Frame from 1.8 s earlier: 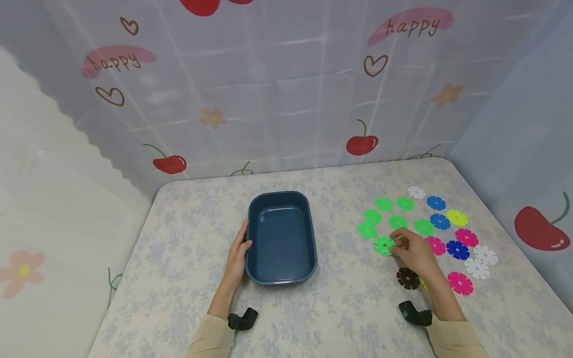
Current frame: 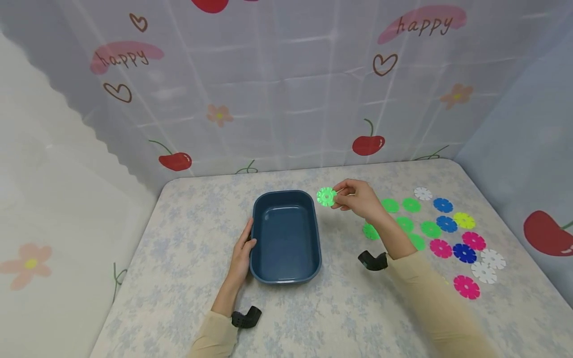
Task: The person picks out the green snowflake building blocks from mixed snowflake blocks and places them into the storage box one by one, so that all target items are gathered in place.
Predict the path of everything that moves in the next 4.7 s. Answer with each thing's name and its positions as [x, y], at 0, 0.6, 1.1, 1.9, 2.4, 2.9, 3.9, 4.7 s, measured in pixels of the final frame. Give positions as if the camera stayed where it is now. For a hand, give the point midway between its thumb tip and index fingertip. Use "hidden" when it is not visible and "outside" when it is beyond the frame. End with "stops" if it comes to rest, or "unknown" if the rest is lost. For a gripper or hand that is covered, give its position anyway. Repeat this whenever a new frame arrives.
green snowflake block: [327, 197] [287, 203] [276, 212] [274, 215] stops
right hand: [336, 195] [296, 200] [284, 209] [281, 212] [281, 214] [281, 214] [293, 210] [392, 220]

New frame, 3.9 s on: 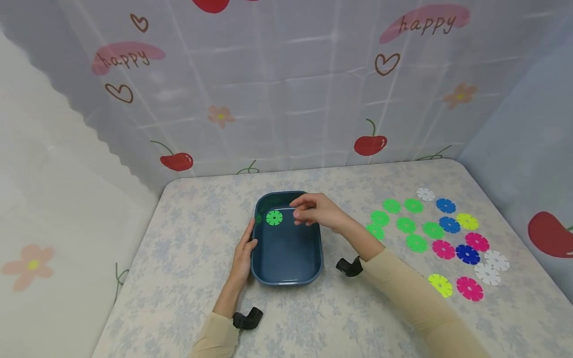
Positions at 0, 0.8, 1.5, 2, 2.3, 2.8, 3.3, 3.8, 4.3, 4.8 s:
green snowflake block: [416, 243] [416, 243] [416, 243] [416, 243] [416, 243] [416, 242] [416, 243] [417, 244] [412, 239] [391, 222]
right hand: [295, 210] [394, 221] [426, 236] [425, 239] [421, 242] [420, 244] [421, 244] [425, 242] [419, 235] [402, 219]

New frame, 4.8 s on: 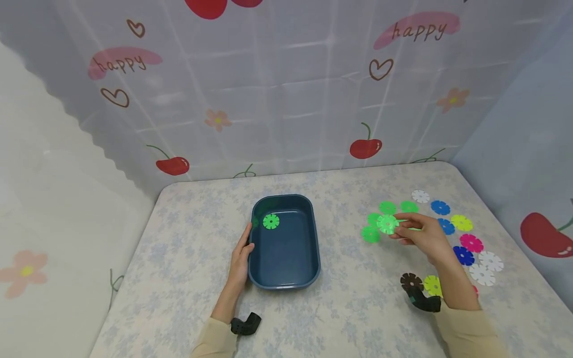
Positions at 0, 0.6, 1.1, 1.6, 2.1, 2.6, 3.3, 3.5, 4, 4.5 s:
green snowflake block: [387, 224] [353, 217] [316, 218] [283, 223] [274, 233] [274, 237] stops
right hand: [398, 221] [362, 215] [325, 215] [291, 220] [281, 229] [280, 233] [279, 233] [279, 233] [279, 234] [275, 227]

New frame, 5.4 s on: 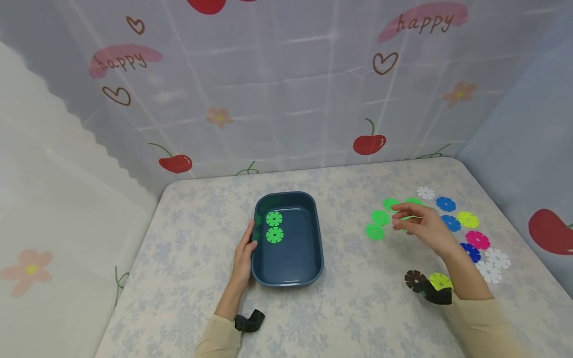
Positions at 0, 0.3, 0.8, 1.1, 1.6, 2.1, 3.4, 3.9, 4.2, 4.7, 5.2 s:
green snowflake block: [434, 229] [434, 229] [434, 229] [434, 229] [434, 229] [434, 228] [434, 228] [434, 225] [424, 219] [378, 210] [326, 218]
right hand: [395, 214] [430, 211] [444, 219] [443, 223] [439, 228] [440, 229] [443, 226] [447, 225] [435, 216] [389, 206] [336, 213]

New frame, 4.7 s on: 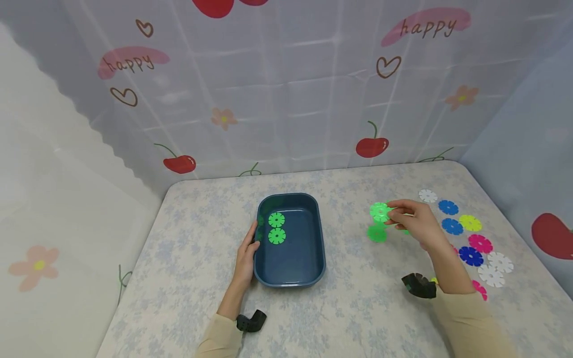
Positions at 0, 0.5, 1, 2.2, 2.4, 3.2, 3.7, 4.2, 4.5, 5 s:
green snowflake block: [381, 212] [329, 219] [294, 232] [280, 252] stops
right hand: [391, 208] [338, 215] [302, 227] [287, 247] stops

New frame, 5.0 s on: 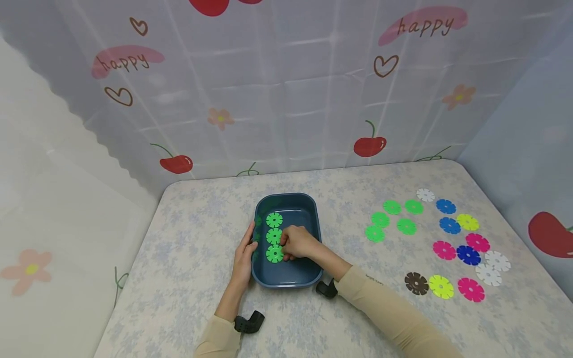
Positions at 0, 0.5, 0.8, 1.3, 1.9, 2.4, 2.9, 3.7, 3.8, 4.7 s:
green snowflake block: [406, 226] [406, 226] [406, 226] [406, 226] [406, 226] [406, 226] [407, 226] [413, 227] [414, 227] [390, 211]
right hand: [283, 249] [282, 243] [318, 232] [398, 211] [413, 219] [409, 224] [409, 224] [419, 222] [420, 222] [400, 209]

